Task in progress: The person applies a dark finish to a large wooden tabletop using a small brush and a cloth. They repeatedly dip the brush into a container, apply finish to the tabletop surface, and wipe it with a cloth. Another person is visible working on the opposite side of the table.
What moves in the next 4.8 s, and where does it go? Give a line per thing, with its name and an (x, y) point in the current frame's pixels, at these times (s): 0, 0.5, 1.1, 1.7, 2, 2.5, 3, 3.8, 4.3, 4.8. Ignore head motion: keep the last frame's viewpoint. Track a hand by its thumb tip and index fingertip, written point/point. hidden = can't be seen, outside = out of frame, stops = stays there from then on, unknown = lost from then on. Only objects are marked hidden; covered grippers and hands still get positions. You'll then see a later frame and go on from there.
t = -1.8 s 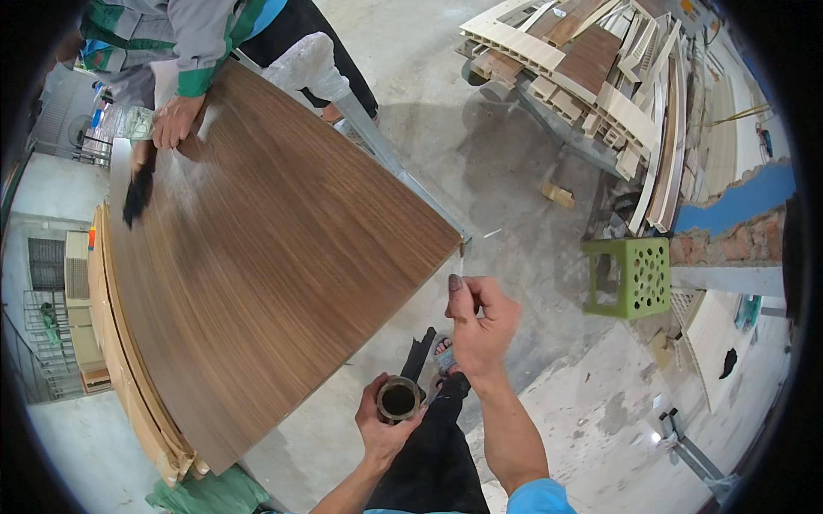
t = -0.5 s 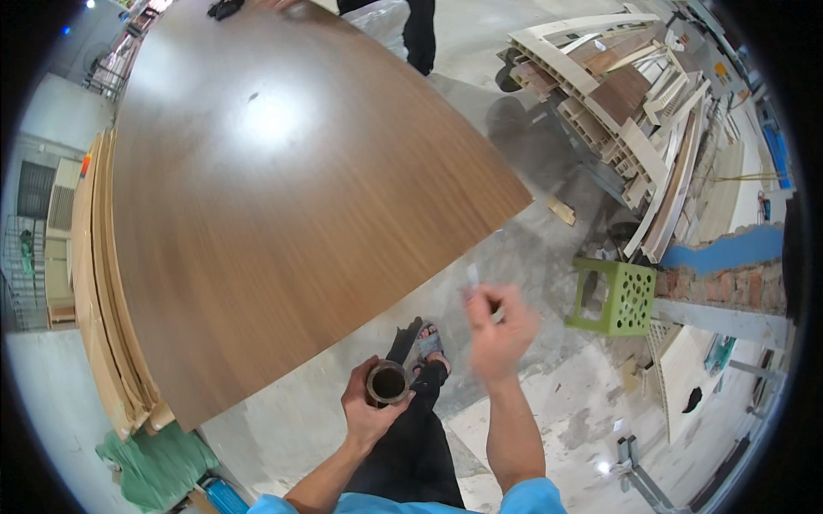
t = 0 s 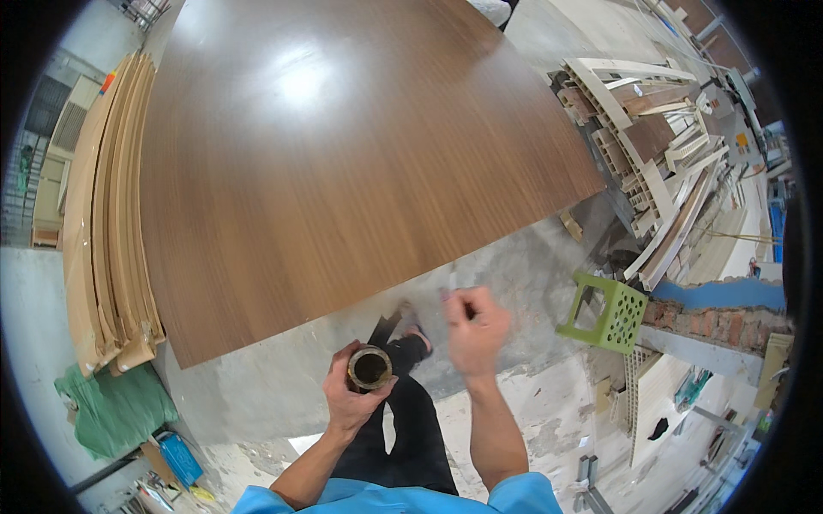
small jar of dark finish: (369, 369) (331, 392) (276, 414) (230, 439) (219, 436) (202, 448) (254, 420) (198, 445) (107, 398) (81, 364)
small white-handled brush: (446, 294) (361, 322) (311, 333) hidden hidden hidden hidden hidden hidden hidden
black wiping cloth: (385, 330) (331, 361) (284, 381) (233, 404) (233, 404) (250, 344) (572, 193) (225, 354) (138, 437) (107, 393)
left hand: (394, 379)/(358, 345) (354, 400)/(319, 372) (297, 421)/(264, 397) (253, 446)/(212, 416) (242, 447)/(202, 412) (229, 459)/(181, 422) (287, 431)/(235, 390) (233, 457)/(182, 416) (120, 409)/(96, 381) (89, 370)/(75, 344)
right hand: (441, 298)/(448, 302) (373, 326)/(379, 330) (300, 348)/(306, 351) (253, 415)/(248, 400) (253, 447)/(245, 437) (229, 342)/(209, 326) (589, 200)/(603, 165) (211, 393)/(195, 375) (124, 390)/(121, 378) (95, 377)/(95, 346)

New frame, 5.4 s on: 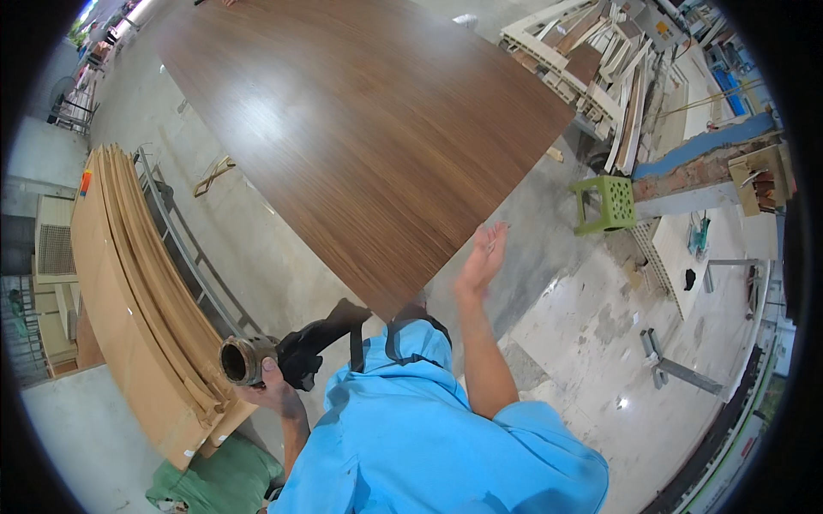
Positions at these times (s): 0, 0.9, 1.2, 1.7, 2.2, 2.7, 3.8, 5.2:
small jar of dark finish: (246, 360) (236, 343) (237, 344) (224, 345) (187, 335) (157, 284) (162, 131) (181, 150)
small white-handled brush: hidden (489, 215) hidden hidden hidden hidden hidden (221, 155)
black wiping cloth: (309, 350) (303, 331) (302, 334) (287, 328) (227, 328) (175, 302) (141, 158) (194, 141)
left hand: (261, 357)/(240, 346) (245, 340)/(235, 337) (247, 340)/(236, 339) (237, 339)/(219, 335) (196, 327)/(181, 325) (172, 281)/(150, 270) (164, 140)/(162, 119) (182, 163)/(189, 137)
right hand: (475, 231)/(487, 220) (453, 234)/(482, 210) (425, 238)/(431, 195) (413, 206)/(426, 158) (263, 301)/(254, 253) (282, 178)/(316, 152) (201, 167)/(206, 146) (218, 157)/(220, 152)

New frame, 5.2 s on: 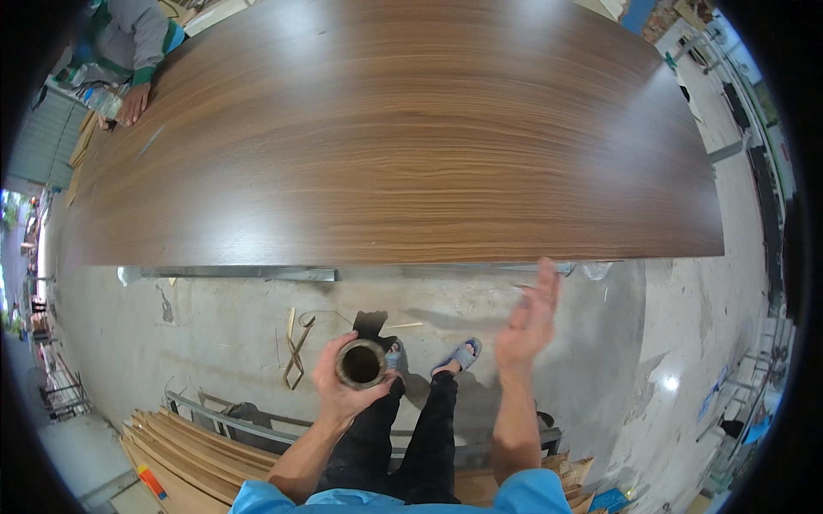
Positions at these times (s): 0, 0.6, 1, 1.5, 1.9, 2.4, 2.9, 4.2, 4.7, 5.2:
small jar of dark finish: (360, 365) (421, 325) (426, 325) (409, 316) (394, 321) (389, 323) (395, 323) (414, 324) (432, 326) (413, 332)
small white-handled brush: (526, 288) (441, 332) (445, 328) (484, 317) (480, 277) (463, 277) (468, 279) (570, 273) (558, 272) (491, 275)
black wiping cloth: (372, 329) (388, 342) (399, 351) (412, 361) (405, 363) (401, 364) (408, 364) (441, 335) (456, 337) (440, 342)
left hand: (391, 378)/(352, 333) (432, 339)/(402, 295) (430, 337)/(406, 294) (427, 327)/(390, 283) (419, 333)/(379, 292) (411, 335)/(376, 295) (418, 333)/(381, 295) (439, 335)/(402, 295) (456, 337)/(420, 296) (436, 342)/(399, 305)
right hand: (518, 296)/(517, 288) (458, 342)/(458, 333) (459, 339)/(459, 331) (479, 331)/(485, 327) (475, 293)/(481, 288) (465, 294)/(471, 287) (482, 293)/(486, 289) (569, 283)/(572, 280) (561, 283)/(568, 282) (500, 290)/(505, 286)

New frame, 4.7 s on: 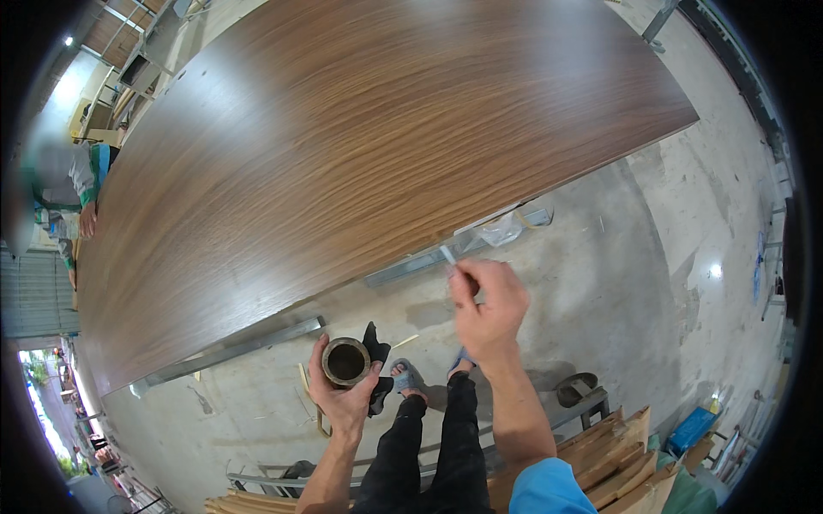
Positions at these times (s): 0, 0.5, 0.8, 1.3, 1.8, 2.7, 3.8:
small jar of dark finish: (345, 361) (335, 371) (304, 384) (282, 398) (280, 399) (296, 411) (276, 457)
small white-handled brush: (449, 256) (360, 296) (307, 320) (287, 335) (366, 299) hidden hidden
black wiping cloth: (377, 364) (368, 372) (336, 384) (305, 395) (301, 406) (501, 202) (389, 251)
left hand: (378, 364)/(322, 336) (364, 373)/(313, 349) (332, 381)/(282, 365) (305, 397)/(261, 382) (305, 397)/(258, 382) (334, 417)/(263, 388) (316, 460)/(246, 435)
right hand: (461, 267)/(468, 263) (380, 308)/(380, 303) (327, 326)/(328, 324) (294, 344)/(297, 342) (346, 328)/(349, 320) (512, 250)/(524, 224) (369, 280)/(373, 231)

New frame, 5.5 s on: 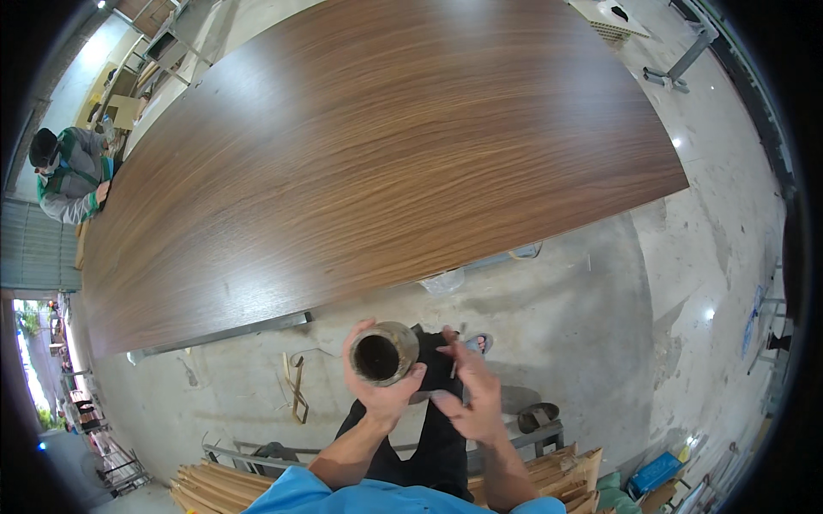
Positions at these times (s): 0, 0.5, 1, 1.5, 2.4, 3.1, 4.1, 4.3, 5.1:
small jar of dark finish: (382, 355) (351, 360) (355, 352) (351, 350) (364, 347) (411, 337) (422, 332) (419, 331) (492, 304)
small white-handled brush: hidden (478, 272) (485, 272) (429, 286) (481, 271) (488, 267) (502, 267) (471, 284) (593, 253)
black wiping cloth: (435, 360) (400, 345) (403, 341) (405, 336) (407, 335) (448, 317) (466, 311) (458, 315) hidden
left hand: (426, 364)/(369, 321) (387, 370)/(333, 331) (389, 363)/(338, 323) (385, 361)/(335, 322) (397, 359)/(352, 320) (445, 348)/(394, 305) (455, 344)/(405, 300) (451, 343)/(401, 301) (512, 320)/(481, 271)
right hand: (442, 382)/(451, 338) (480, 283)/(480, 275) (472, 287)/(478, 281) (441, 295)/(444, 291) (490, 279)/(494, 277) (496, 276)/(501, 277) (502, 276)/(511, 282) (477, 282)/(488, 286) (587, 265)/(595, 262)

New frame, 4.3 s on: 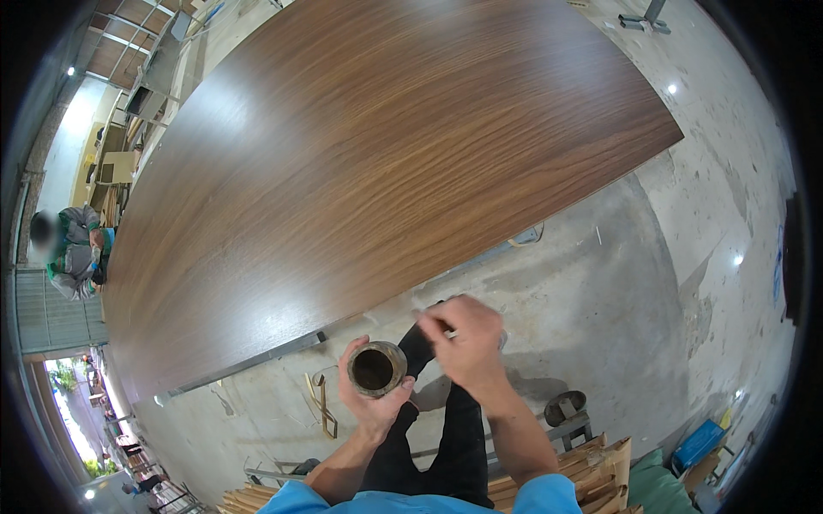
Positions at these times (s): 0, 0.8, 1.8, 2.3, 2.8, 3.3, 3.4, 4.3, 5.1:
small jar of dark finish: (375, 368) (452, 330) (529, 290) (499, 313) (490, 313) (478, 330) (477, 331) (472, 319) (513, 306)
small white-handled brush: (419, 315) (564, 258) (588, 314) (571, 233) (584, 225) (558, 237) (535, 265) (596, 219) (614, 198)
black wiping cloth: (417, 346) hidden (525, 259) (499, 278) (499, 273) (493, 286) (490, 288) (490, 279) (532, 278)
left hand: (411, 376)/(356, 338) (480, 344)/(433, 297) (546, 314)/(511, 256) (527, 332)/(489, 277) (520, 332)/(480, 278) (504, 349)/(470, 294) (504, 349)/(470, 296) (500, 337)/(465, 286) (536, 335)/(511, 269)
right hand: (427, 311)/(440, 314) (557, 275)/(566, 269) (603, 323)/(607, 316) (574, 247)/(578, 242) (580, 243)/(583, 237) (549, 262)/(554, 256) (535, 270)/(540, 262) (606, 226)/(608, 221) (629, 206)/(631, 205)

